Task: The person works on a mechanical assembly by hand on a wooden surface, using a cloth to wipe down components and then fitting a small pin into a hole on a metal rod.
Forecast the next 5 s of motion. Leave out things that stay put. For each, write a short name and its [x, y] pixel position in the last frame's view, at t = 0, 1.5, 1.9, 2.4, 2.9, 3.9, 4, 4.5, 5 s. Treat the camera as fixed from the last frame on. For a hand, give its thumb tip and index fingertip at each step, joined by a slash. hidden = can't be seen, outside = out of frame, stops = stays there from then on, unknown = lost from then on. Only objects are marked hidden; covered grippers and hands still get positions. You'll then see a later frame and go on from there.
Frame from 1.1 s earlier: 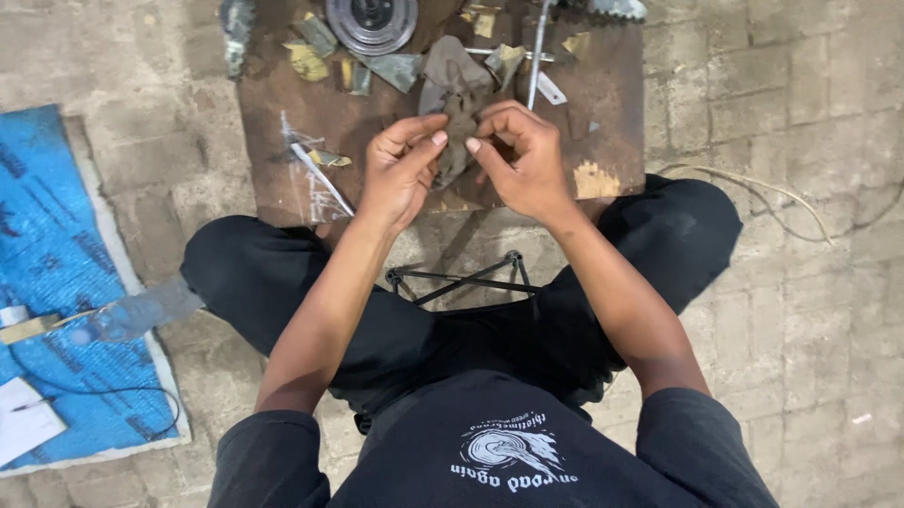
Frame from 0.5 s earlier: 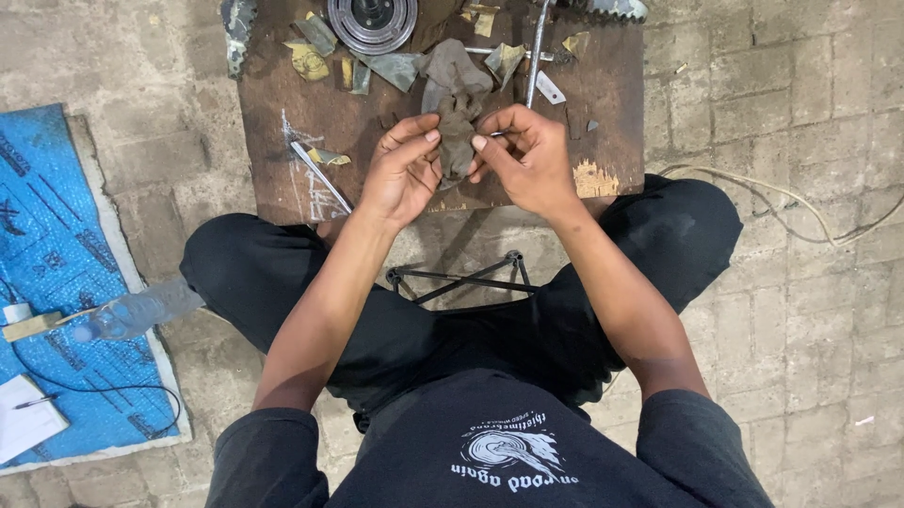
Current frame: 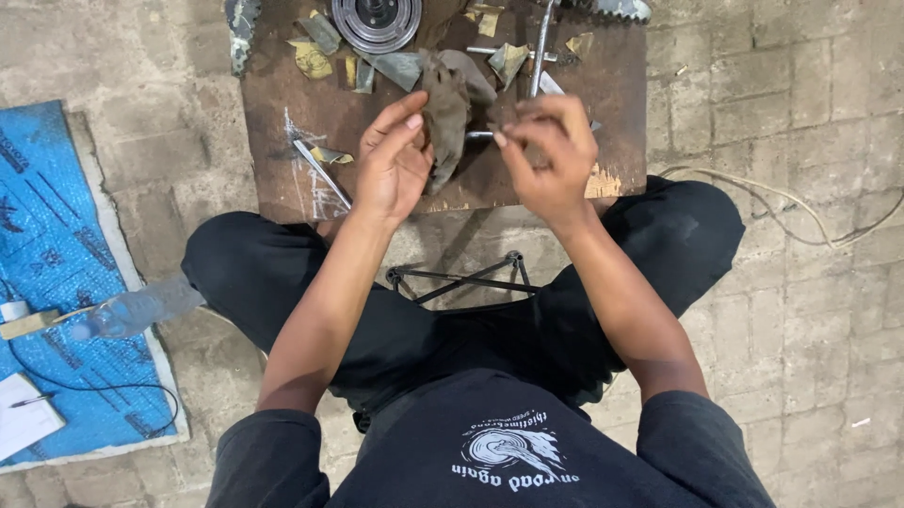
grey-brown cloth rag: [449, 107] [446, 72] stops
small pin: [499, 130] [531, 106] [528, 119] [531, 116] [533, 120] [537, 120] [524, 131] [527, 128] [535, 119]
left hand: [422, 122]/[423, 96] [474, 164]/[464, 112] [477, 168]/[468, 118] [481, 161]/[483, 119] [476, 159]/[480, 118] [481, 189]/[484, 112] [482, 189]/[484, 114] [485, 184]/[486, 112] [484, 182]/[487, 110]
right hand: [499, 130]/[510, 132] [540, 109]/[537, 104] [538, 122]/[533, 113] [536, 121]/[537, 110] [535, 125]/[538, 119] [542, 126]/[542, 121] [528, 135]/[530, 130] [531, 132]/[532, 127] [541, 122]/[543, 117]

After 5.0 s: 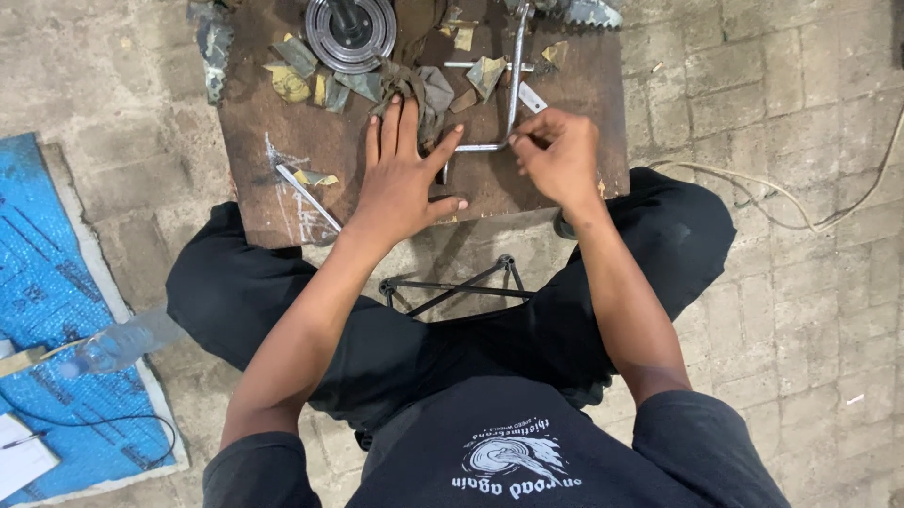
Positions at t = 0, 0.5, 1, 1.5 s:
right hand: [517, 138]/[518, 133] [516, 138]/[518, 132] [505, 142]/[507, 150] [508, 143]/[508, 144]

